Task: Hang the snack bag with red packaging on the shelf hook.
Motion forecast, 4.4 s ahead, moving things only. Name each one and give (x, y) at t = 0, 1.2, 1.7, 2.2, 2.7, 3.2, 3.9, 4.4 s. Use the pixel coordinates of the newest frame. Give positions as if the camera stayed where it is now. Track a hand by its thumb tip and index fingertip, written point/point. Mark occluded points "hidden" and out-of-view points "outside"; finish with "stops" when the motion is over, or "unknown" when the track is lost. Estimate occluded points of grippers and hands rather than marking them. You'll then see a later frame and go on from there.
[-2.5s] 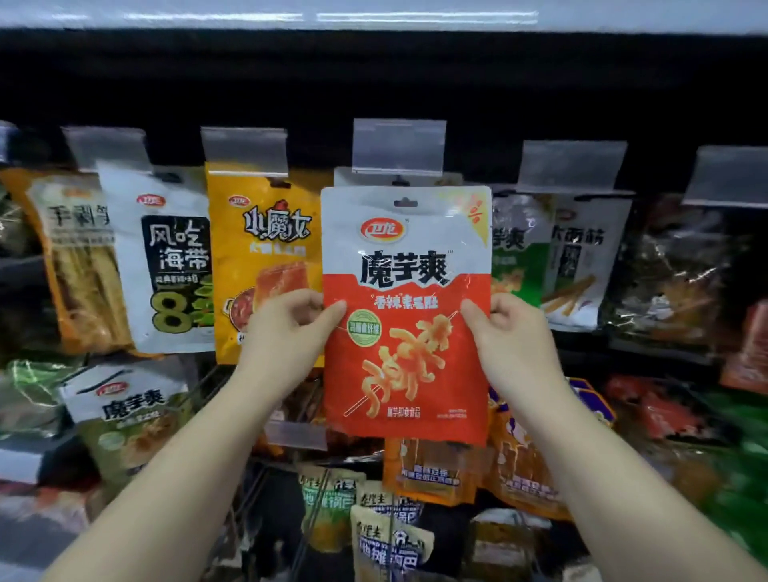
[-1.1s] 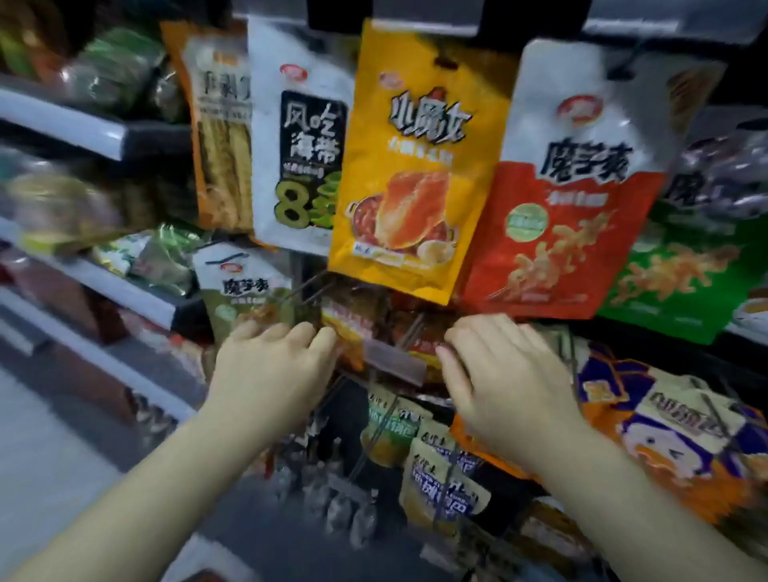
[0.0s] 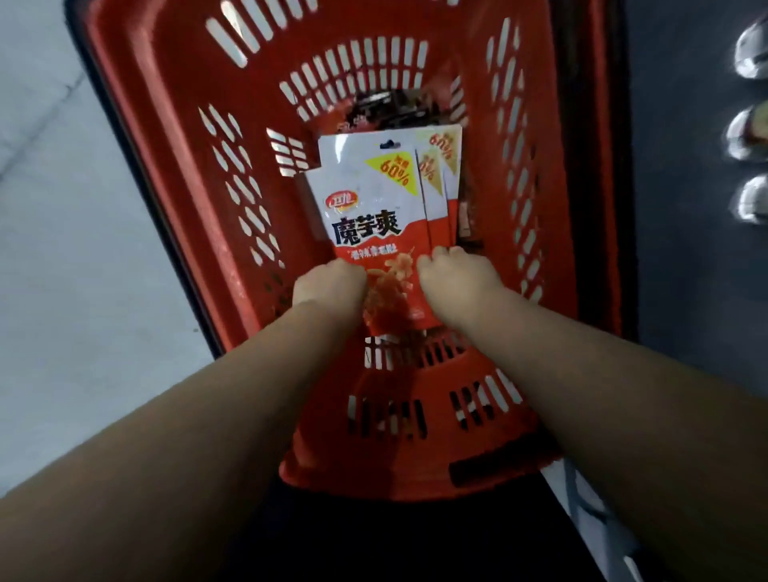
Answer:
red and white konjac snack bag: (376, 242) (415, 201) hidden hidden hidden hidden hidden hidden
left hand: (341, 287)/(346, 281) (304, 179)/(304, 170) unknown
right hand: (436, 265)/(427, 253) (519, 197)/(516, 229) unknown

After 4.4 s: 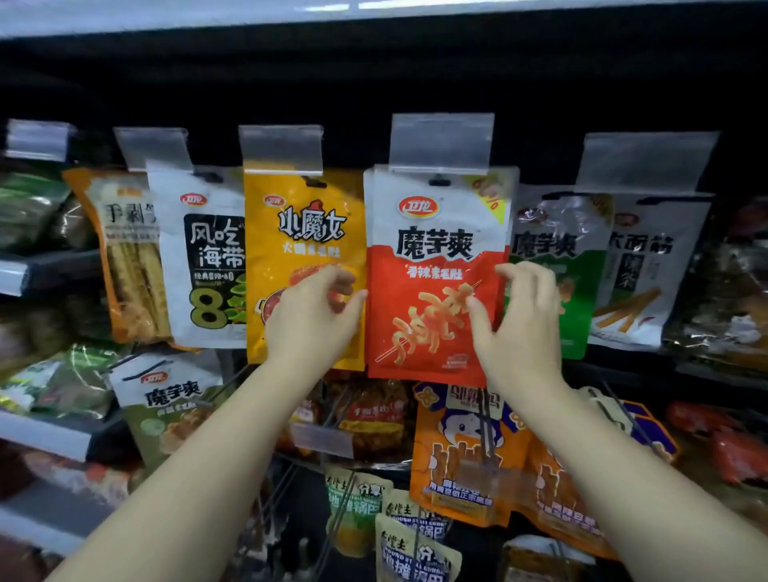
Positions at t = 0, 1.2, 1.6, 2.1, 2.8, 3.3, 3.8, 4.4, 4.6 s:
red and white konjac snack bag: outside outside outside outside outside (39, 490) (362, 327) (424, 279) (429, 290)
left hand: (364, 283)/(357, 278) outside outside outside outside outside (291, 322)/(280, 320) (362, 271)/(348, 263) (372, 280)/(361, 275)
right hand: (471, 293)/(492, 269) outside outside outside outside (129, 458)/(157, 489) (423, 321)/(454, 363) (486, 272)/(489, 304) (489, 278)/(490, 309)

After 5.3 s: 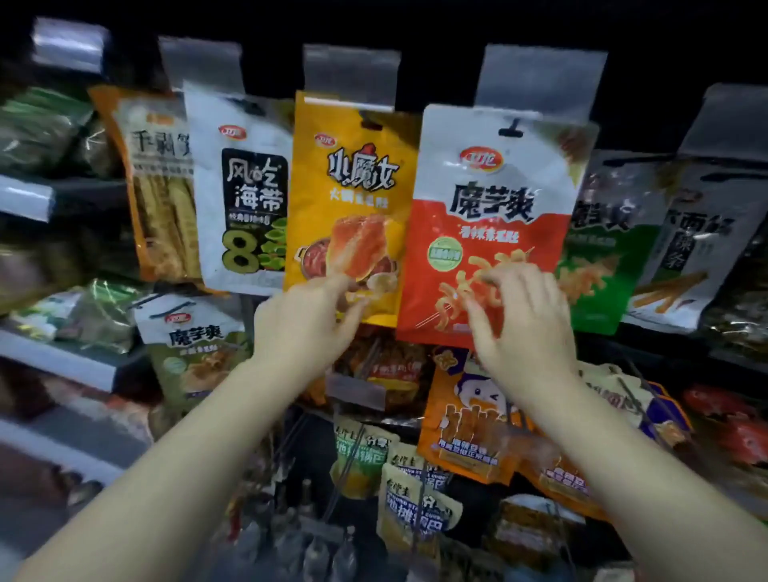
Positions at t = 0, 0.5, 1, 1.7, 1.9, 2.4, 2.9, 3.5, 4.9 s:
red and white konjac snack bag: outside outside outside outside outside outside outside (357, 276) (492, 237)
left hand: (372, 294)/(358, 286) outside outside outside outside outside outside (295, 262)/(293, 257) (434, 230)/(422, 166)
right hand: (471, 299)/(483, 277) outside outside outside outside outside (47, 416)/(61, 434) (434, 250)/(432, 275) (554, 229)/(553, 236)

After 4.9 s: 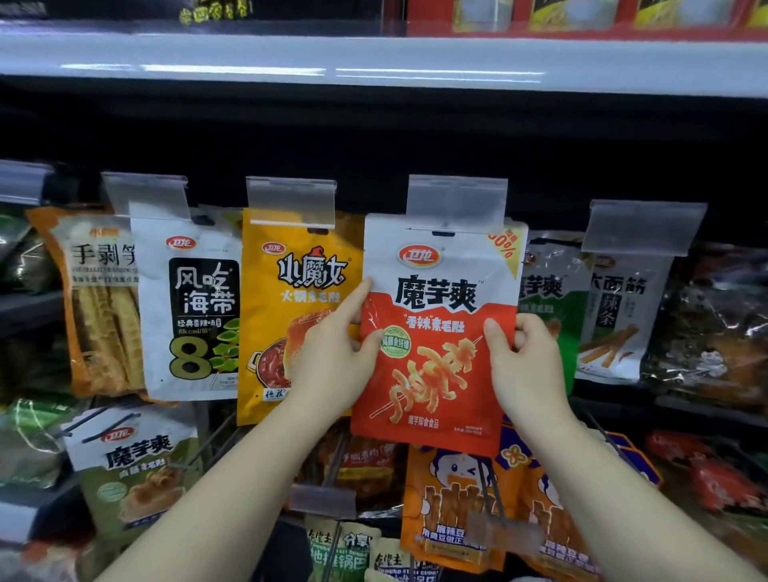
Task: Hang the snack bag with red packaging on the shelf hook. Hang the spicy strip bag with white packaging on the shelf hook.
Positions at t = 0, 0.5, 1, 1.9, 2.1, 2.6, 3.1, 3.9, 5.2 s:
red and white konjac snack bag: (437, 330) (491, 321) stops
white spicy strip bag: outside outside outside outside outside outside outside (407, 496) outside
left hand: (383, 326)/(365, 267) (256, 514)/(225, 524) outside outside outside outside outside (325, 495)/(336, 492) (702, 382)/(718, 382)
right hand: (492, 314)/(492, 320) (325, 483)/(334, 469) outside outside outside outside outside (462, 481)/(462, 510) outside

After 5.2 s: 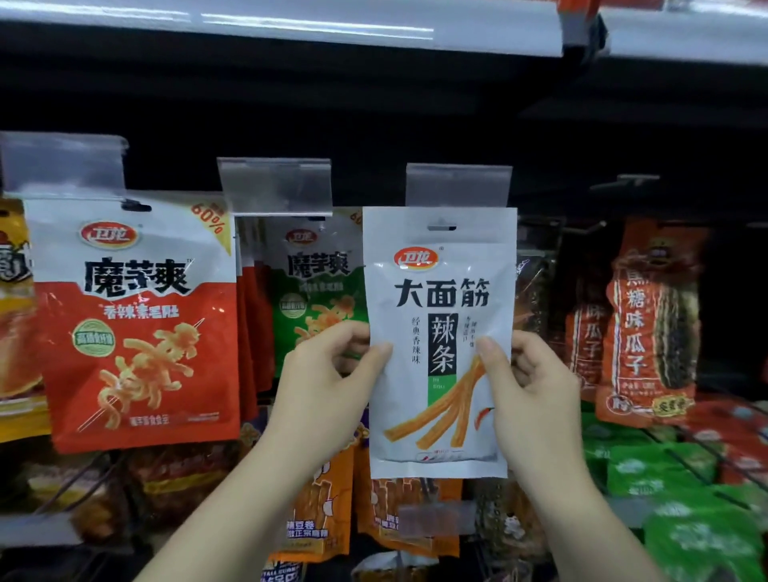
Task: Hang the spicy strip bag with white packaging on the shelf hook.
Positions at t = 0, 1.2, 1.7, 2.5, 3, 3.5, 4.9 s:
white spicy strip bag: (439, 342) (421, 305) (334, 378) stops
left hand: (385, 343)/(394, 341) (377, 308)/(376, 306) outside outside outside outside outside
right hand: (484, 336)/(473, 347) (456, 303)/(471, 298) outside/(178, 574) outside outside outside outside

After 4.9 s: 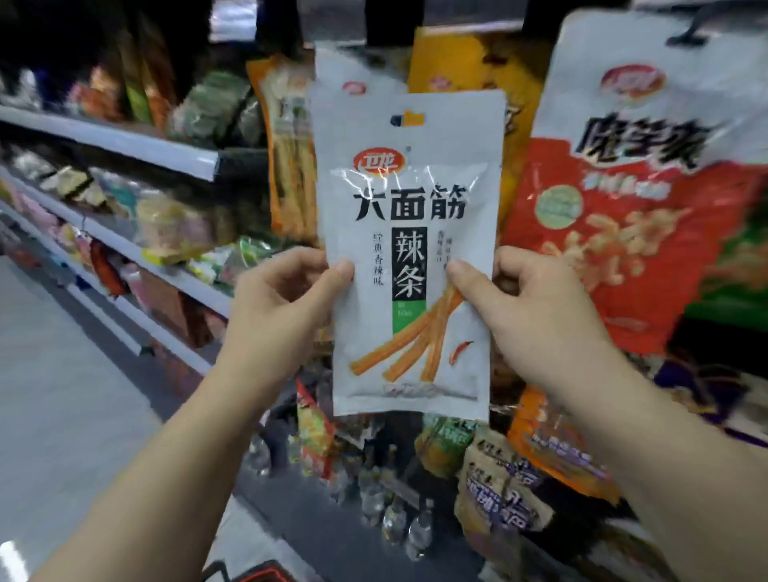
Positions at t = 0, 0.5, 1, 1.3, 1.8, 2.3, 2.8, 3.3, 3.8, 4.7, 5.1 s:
white spicy strip bag: (409, 254) outside outside outside outside outside hidden hidden hidden hidden hidden
left hand: (345, 268)/(351, 281) outside outside outside outside outside (391, 515)/(376, 518) outside outside outside outside
right hand: (453, 259)/(482, 304) outside outside outside outside outside (471, 509)/(482, 501) outside outside outside outside

